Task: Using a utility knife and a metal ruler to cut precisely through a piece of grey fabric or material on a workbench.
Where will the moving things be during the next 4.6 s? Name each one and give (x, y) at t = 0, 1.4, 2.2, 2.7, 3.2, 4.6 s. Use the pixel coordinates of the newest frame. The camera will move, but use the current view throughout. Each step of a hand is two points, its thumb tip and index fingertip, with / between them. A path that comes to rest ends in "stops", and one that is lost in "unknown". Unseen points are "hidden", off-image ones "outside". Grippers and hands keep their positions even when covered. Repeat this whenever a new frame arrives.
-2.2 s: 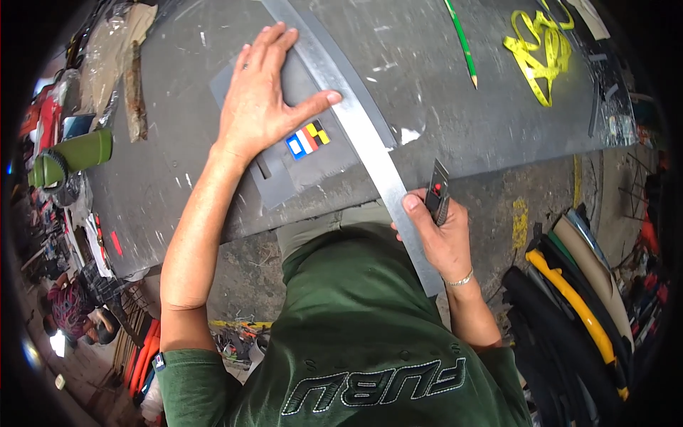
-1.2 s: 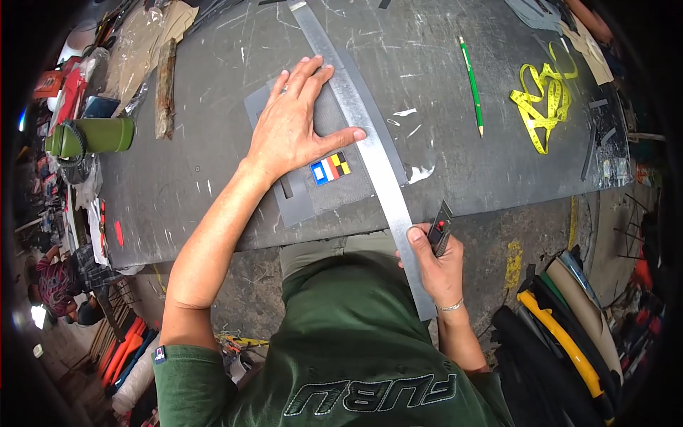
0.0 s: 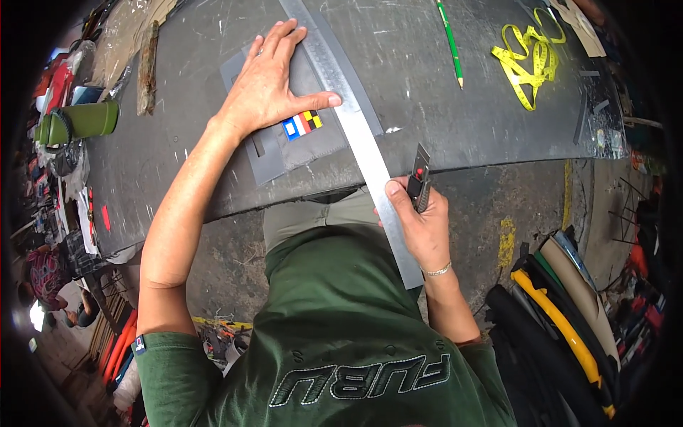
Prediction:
right hand: (393, 181)/(388, 187) (394, 183)/(394, 186) (395, 183)/(393, 186) (395, 184)/(393, 188) (396, 185)/(395, 189) (404, 183)/(410, 186)

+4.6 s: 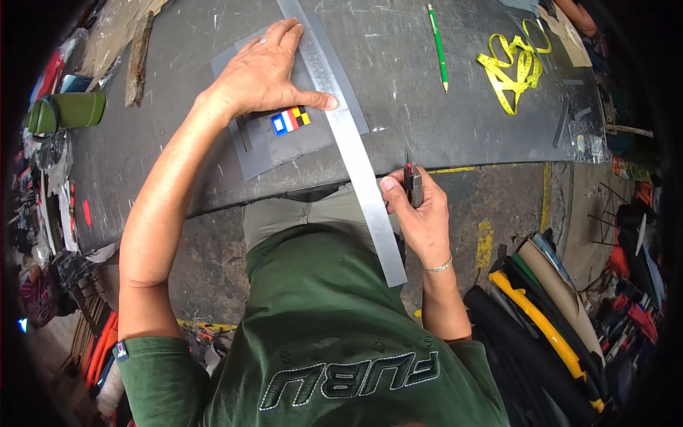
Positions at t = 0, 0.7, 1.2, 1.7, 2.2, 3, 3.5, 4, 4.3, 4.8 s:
black and red utility knife: (413, 183) (409, 181) (377, 88) (338, 52) (337, 49) (337, 49) (335, 51) (357, 93) (369, 121) (394, 143)
left hand: (329, 108)/(294, 26) (325, 109)/(294, 25) (338, 109)/(301, 28) (341, 114)/(307, 29) (344, 114)/(308, 29) (351, 109)/(319, 26) (367, 98)/(334, 12) (336, 111)/(311, 37) (331, 120)/(316, 27) unknown
right hand: (387, 180)/(392, 184) (386, 178)/(393, 183) (398, 123)/(403, 71) (355, 75)/(348, 35) (356, 75)/(346, 35) (358, 69)/(344, 33) (353, 76)/(343, 40) (378, 124)/(363, 77) (391, 153)/(377, 101) (407, 163)/(411, 114)

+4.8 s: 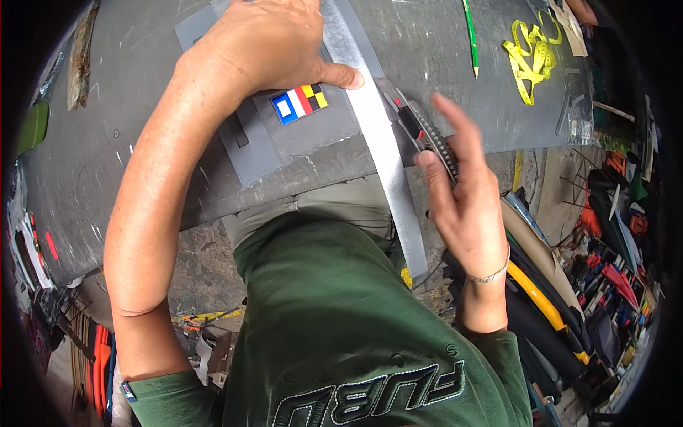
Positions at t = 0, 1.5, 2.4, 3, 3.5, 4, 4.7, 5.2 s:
long metal ruler: hidden (349, 100) (353, 102) (355, 102) (349, 90) (338, 95) (332, 96) (332, 96)
black and red utility knife: (422, 132) (370, 47) (366, 52) (366, 56) (363, 44) (564, 121) (472, 147) (460, 193)
grey fabric panel with colourful flag patch: (288, 72) (288, 72) (288, 72) (288, 72) (288, 72) (288, 72) (288, 72) (273, 54)
right hand: (436, 155)/(444, 101) outside outside outside outside (576, 104)/(572, 63) (489, 178)/(467, 159) (439, 224)/(436, 192)

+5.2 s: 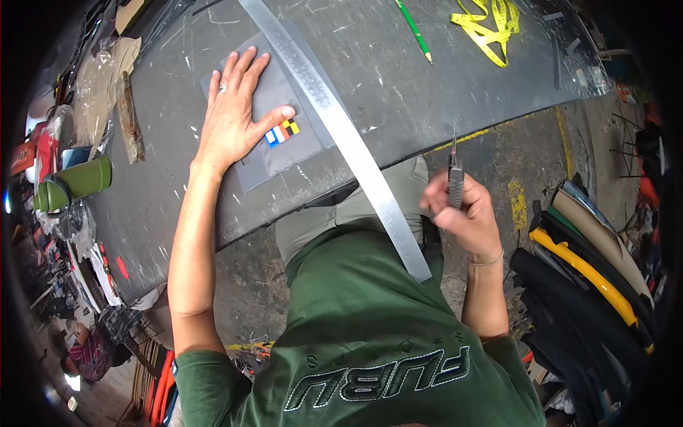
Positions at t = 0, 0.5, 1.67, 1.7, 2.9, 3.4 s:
long metal ruler: (337, 123) (353, 104) (437, 40) (431, 41) (292, 146) (308, 138)
black and red utility knife: (455, 179) (427, 197) (490, 201) (488, 200) (349, 247) (390, 210)
grey fabric panel with colourful flag patch: (269, 105) (264, 116) (315, 85) stops
left hand: (298, 116)/(267, 57) (294, 115)/(256, 64) (262, 137)/(232, 99) (264, 138)/(233, 101) (243, 136)/(221, 105) (237, 124)/(216, 97)
right hand: (438, 214)/(433, 185) (416, 197)/(434, 201) (468, 189)/(470, 185) (466, 188)/(468, 184) (385, 245)/(369, 221) (373, 216)/(381, 201)

